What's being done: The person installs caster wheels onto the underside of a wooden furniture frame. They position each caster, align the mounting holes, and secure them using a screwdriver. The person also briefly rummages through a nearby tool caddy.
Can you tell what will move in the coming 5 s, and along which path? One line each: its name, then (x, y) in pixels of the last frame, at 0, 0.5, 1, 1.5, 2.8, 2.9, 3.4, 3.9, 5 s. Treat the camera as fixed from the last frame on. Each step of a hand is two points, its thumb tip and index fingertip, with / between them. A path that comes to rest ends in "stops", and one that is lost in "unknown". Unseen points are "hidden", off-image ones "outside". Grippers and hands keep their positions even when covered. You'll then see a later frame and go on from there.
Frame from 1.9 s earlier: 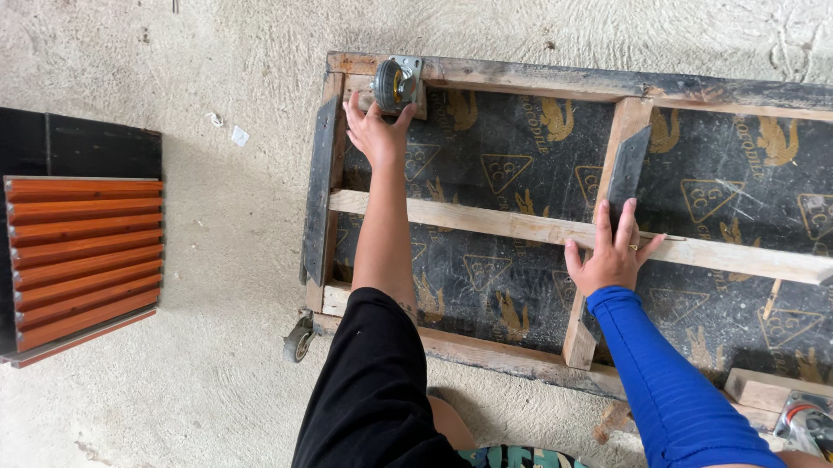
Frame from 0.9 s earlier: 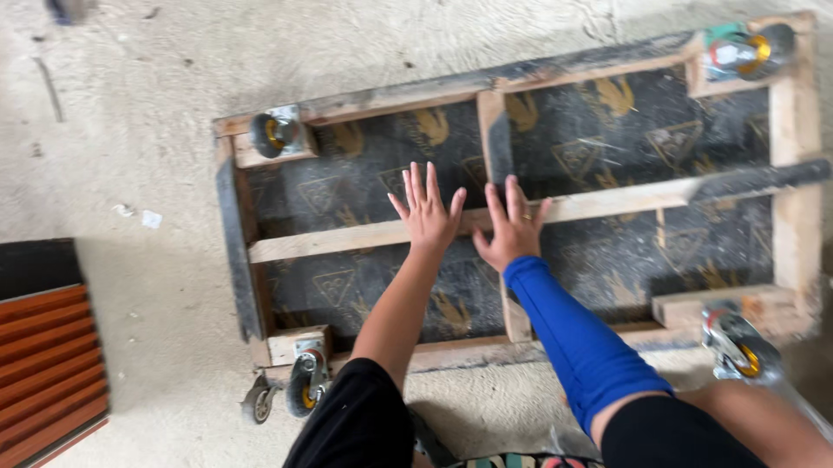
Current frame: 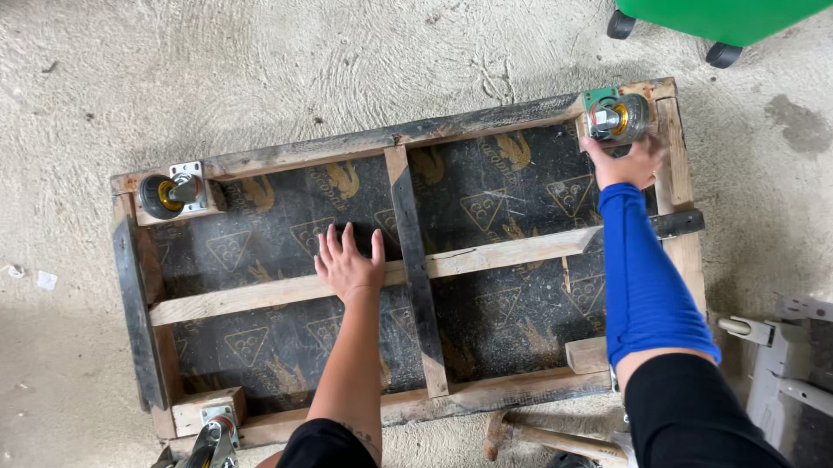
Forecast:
caster wheel with brake lever: (627, 376) (627, 376) (627, 376) (627, 376) (627, 385) (627, 387) stops
left hand: (376, 233)/(347, 224) (370, 236)/(341, 228) (369, 236)/(340, 227) (366, 232)/(337, 224) (378, 287)/(354, 239) stops
right hand: (582, 131)/(654, 124) (576, 126)/(630, 115) (579, 126)/(616, 125) (573, 166)/(620, 137) (615, 356)/(626, 347) (614, 354)/(627, 345) (622, 372)/(638, 346) (621, 367)/(632, 347) (625, 380)/(645, 361)

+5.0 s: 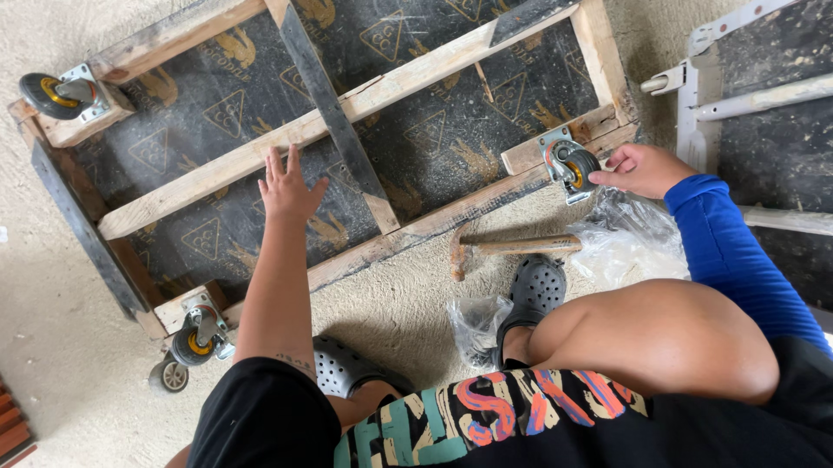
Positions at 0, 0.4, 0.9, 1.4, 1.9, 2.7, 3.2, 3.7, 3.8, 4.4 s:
left hand: (332, 177)/(290, 133) (335, 171)/(305, 139) (203, 270)/(199, 269) (166, 301)/(172, 307) (204, 167)/(203, 144) outside outside outside outside outside
right hand: (582, 183)/(602, 166) (612, 225)/(639, 205) (548, 182)/(551, 151) (524, 182)/(511, 153) (514, 83)/(494, 40) (518, 163)/(481, 106) (572, 149)/(545, 53) (445, 17)/outside outside outside

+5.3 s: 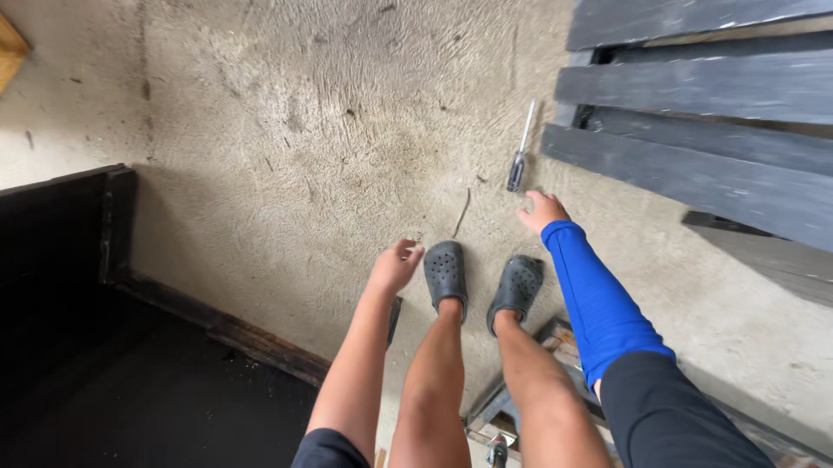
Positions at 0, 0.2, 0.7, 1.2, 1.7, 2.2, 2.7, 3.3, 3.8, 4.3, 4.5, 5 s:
black-handled screwdriver: (521, 151) (521, 151) (532, 237) outside outside outside outside outside outside outside outside outside
left hand: (429, 243)/(416, 234) (402, 244)/(390, 240) (436, 279)/(423, 271) (535, 429)/(535, 417) outside outside outside outside outside outside outside outside
right hand: (498, 200)/(516, 172) (480, 198)/(498, 161) (518, 240)/(530, 226) outside outside outside outside outside outside outside outside outside

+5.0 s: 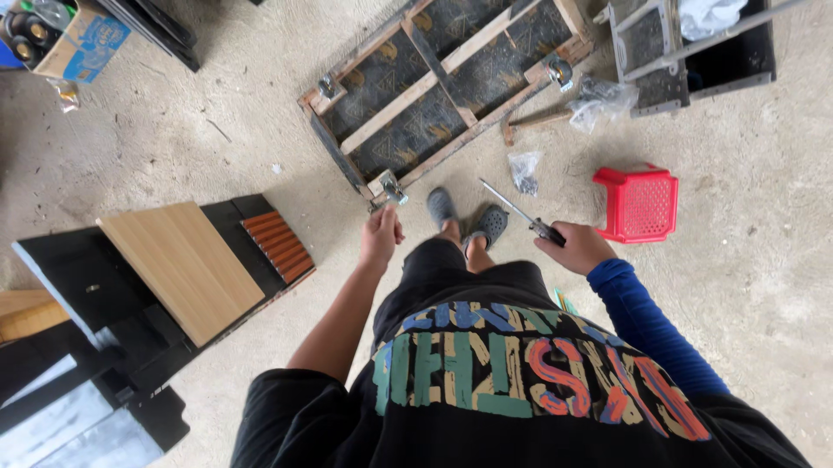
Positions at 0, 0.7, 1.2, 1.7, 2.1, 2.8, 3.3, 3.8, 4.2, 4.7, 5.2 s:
black-handled screwdriver: (525, 214) (426, 173) (464, 185) (492, 163) (515, 184) (497, 191) (504, 170) (498, 163) (483, 161) (462, 158) (453, 149)
red plastic stool: (636, 204) (636, 204) (636, 192) (634, 199) (649, 176) (545, 207) stops
large clear plastic bag: (601, 103) (601, 103) (601, 103) (601, 103) (601, 103) (601, 103) (601, 103) (601, 103) (594, 90) (583, 88) (585, 89)
small clear bag of screws: (525, 172) (525, 172) (525, 172) (525, 172) (525, 172) (525, 172) (525, 172) (525, 172) (505, 162) (480, 150) (482, 144)
left hand: (393, 199)/(400, 220) (434, 169)/(444, 181) (468, 175)/(472, 185) (505, 165)/(497, 178) (528, 194)/(516, 164) (503, 203)/(491, 202) (510, 186)/(504, 186) (494, 176)/(488, 175) (488, 179)/(472, 183) (461, 165)/(454, 166) (459, 157)/(453, 165)
right hand: (536, 241)/(558, 243) (466, 197)/(478, 194) (634, 139)/(647, 151) (614, 201)/(631, 178) (603, 205)/(622, 183) (592, 171)/(600, 150) (565, 134)/(565, 117) (599, 97)/(600, 79) (581, 107)/(589, 75) (573, 65)/(573, 67) (580, 80)/(583, 77)

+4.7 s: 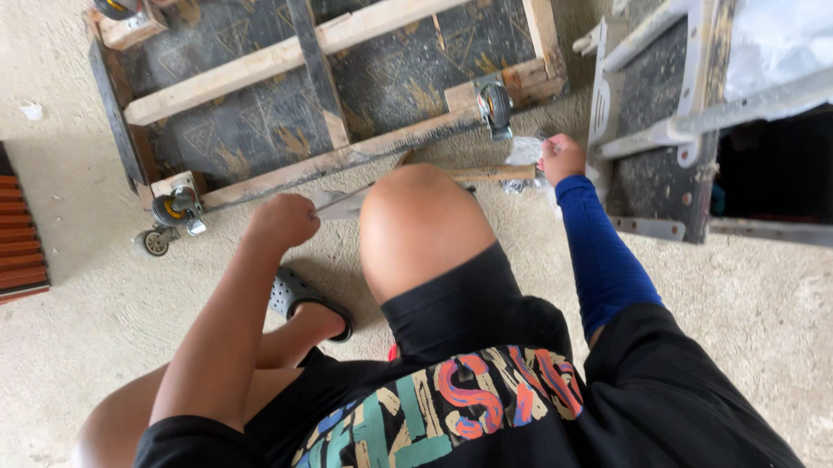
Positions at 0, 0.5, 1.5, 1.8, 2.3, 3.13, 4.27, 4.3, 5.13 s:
black-handled screwdriver: (325, 207) (323, 189) (307, 188) (323, 193) (324, 194) (319, 192) (319, 189) (319, 190) (324, 194)
large clear plastic bag: (531, 162) (536, 165) (574, 172) stops
small clear bag of screws: (341, 204) (349, 188) stops
left hand: (316, 217)/(310, 215) (326, 204)/(318, 213) (326, 198)/(313, 187) (338, 203)/(324, 191) (339, 204)/(325, 193) (336, 203)/(321, 191) (336, 200)/(319, 186) (336, 200)/(318, 186) (340, 205)/(323, 192)
right hand: (535, 127)/(536, 130) (542, 154)/(549, 152) (485, 123)/(510, 111) (486, 122)/(511, 110) (492, 123)/(515, 111) (494, 121)/(513, 110) (495, 125)/(516, 114) (495, 125)/(516, 114) (501, 141)/(530, 125)

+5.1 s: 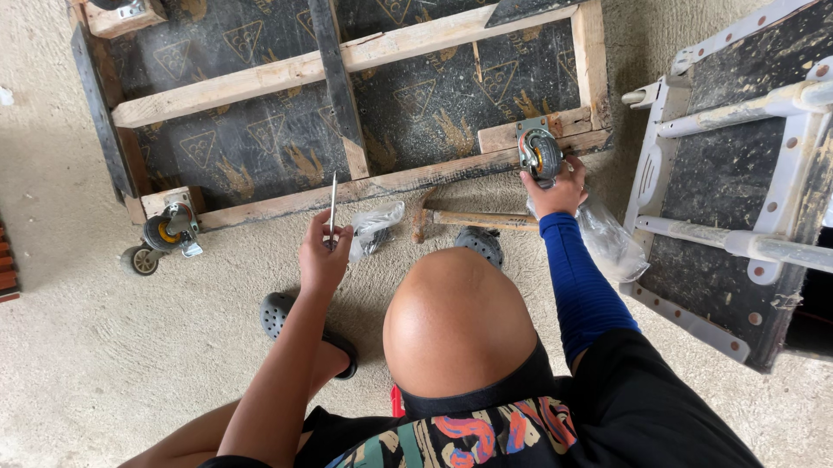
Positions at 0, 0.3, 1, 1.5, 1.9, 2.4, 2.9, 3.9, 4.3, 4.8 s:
black-handled screwdriver: (332, 217) (334, 216) (340, 220) (404, 159) (377, 176) (385, 185) (381, 184) (315, 238) (336, 213) (359, 208)
wooden-handled claw hammer: (471, 218) (471, 218) (471, 218) (471, 218) (471, 218) (471, 218) (471, 218) (479, 224) (569, 275) (595, 283)
large clear plastic bag: (609, 239) (609, 239) (590, 227) (582, 225) stops
grey and black tool caddy trolley: (739, 182) (739, 182) (739, 182) (796, 190) (794, 192) (805, 184) (784, 191) (758, 196) stops
left hand: (348, 230)/(331, 214) (350, 230)/(333, 213) (361, 212)/(355, 202) (422, 153)/(425, 148) (398, 170)/(402, 166) (404, 179)/(409, 175) (401, 180)/(406, 175) (330, 229)/(335, 223) (351, 206)/(356, 203) (376, 203)/(380, 198)
right hand: (520, 172)/(552, 158) (517, 175)/(557, 155) (558, 206)/(558, 201) (704, 277)/(756, 283) (780, 286)/(805, 291) outside outside (494, 222)/(493, 211) (566, 312)/(579, 308) (539, 279)/(563, 275)

